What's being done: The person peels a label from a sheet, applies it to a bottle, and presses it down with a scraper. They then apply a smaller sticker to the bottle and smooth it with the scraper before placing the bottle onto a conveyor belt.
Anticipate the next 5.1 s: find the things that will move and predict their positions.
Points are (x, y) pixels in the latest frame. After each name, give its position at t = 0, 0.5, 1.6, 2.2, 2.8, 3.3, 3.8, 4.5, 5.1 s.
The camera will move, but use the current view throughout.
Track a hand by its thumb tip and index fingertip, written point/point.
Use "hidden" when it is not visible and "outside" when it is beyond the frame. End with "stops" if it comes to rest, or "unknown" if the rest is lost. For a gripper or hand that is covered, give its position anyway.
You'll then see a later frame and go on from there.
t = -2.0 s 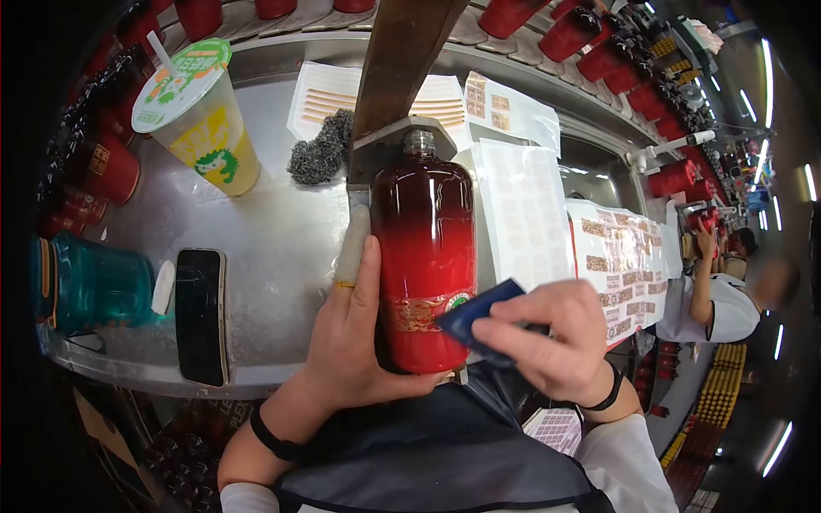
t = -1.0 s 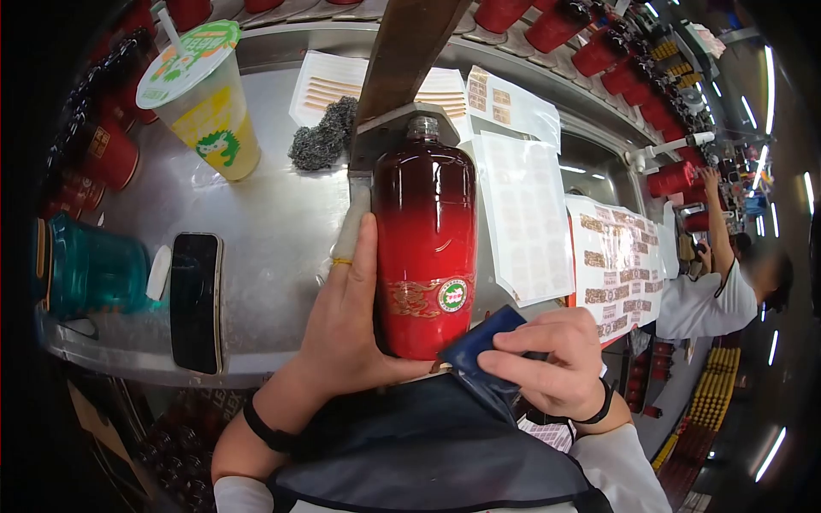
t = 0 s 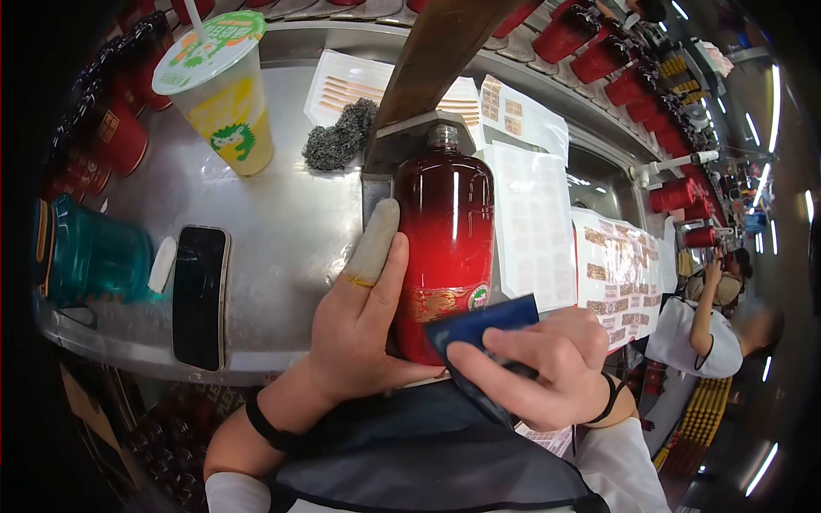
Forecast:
blue plastic scraper: (482, 331) (519, 284) (487, 310) (552, 259) (519, 305) (532, 312) (527, 259) (545, 303) (536, 269)
left hand: (442, 360)/(405, 236) (436, 362)/(390, 223) (452, 356)/(389, 206) (454, 351)/(420, 224) (443, 358)/(401, 215) (446, 355)/(415, 216) (443, 355)/(419, 231) (456, 340)/(445, 232) (447, 350)/(417, 220)
right hand: (495, 385)/(465, 357) (510, 296)/(515, 266) (504, 354)/(487, 322) (541, 269)/(549, 255) (512, 310)/(515, 287) (525, 321)/(527, 293) (519, 268)/(518, 247) (525, 313)/(528, 288) (533, 276)/(532, 254)

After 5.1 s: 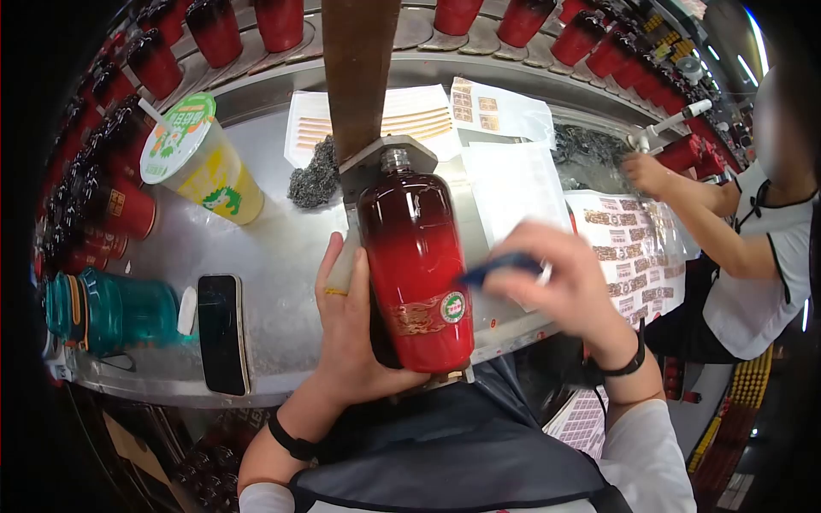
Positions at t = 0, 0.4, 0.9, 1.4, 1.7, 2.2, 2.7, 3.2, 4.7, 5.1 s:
red and black gradient glass bottle: (416, 265) (413, 264) (404, 273) (441, 277) (465, 283) (410, 279) (426, 277) (400, 273) (357, 288) (415, 272)
blue plastic scraper: (500, 269) (566, 214) (664, 274) (652, 251) (662, 270) (568, 177) (664, 263) (671, 300) hidden (635, 326)
left hand: (436, 356)/(368, 245) (420, 367)/(356, 253) (410, 370)/(347, 253) (464, 359)/(396, 242) (486, 353)/(430, 236) (438, 369)/(371, 252) (454, 365)/(393, 246) (424, 351)/(381, 262) (354, 287)/(368, 276) (440, 367)/(357, 252)
right hand: (498, 277)/(493, 256) (569, 198)/(554, 176) (671, 234)/(657, 264) (650, 214)/(638, 224) (666, 243)/(657, 245) (541, 139)/(539, 148) (655, 226)/(645, 233) (675, 284)/(675, 296) (687, 232)/(691, 232) (615, 301)/(617, 296)

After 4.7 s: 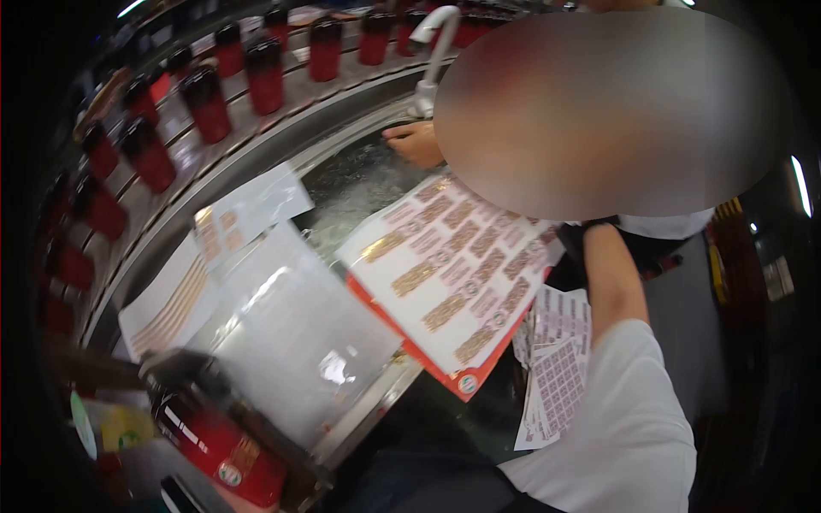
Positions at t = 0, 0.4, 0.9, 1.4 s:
red and black gradient glass bottle: (218, 449) (215, 440) (200, 454) (206, 446)
small gold text sticker: hidden hidden (236, 503) (245, 486)
left hand: (208, 455)/(227, 431) (286, 487)/(176, 449) (282, 509)/(170, 450) (256, 486)/(175, 448)
right hand: (541, 154)/(547, 150) (404, 363)/(401, 359) (250, 502)/(235, 495) (256, 457)/(233, 419)

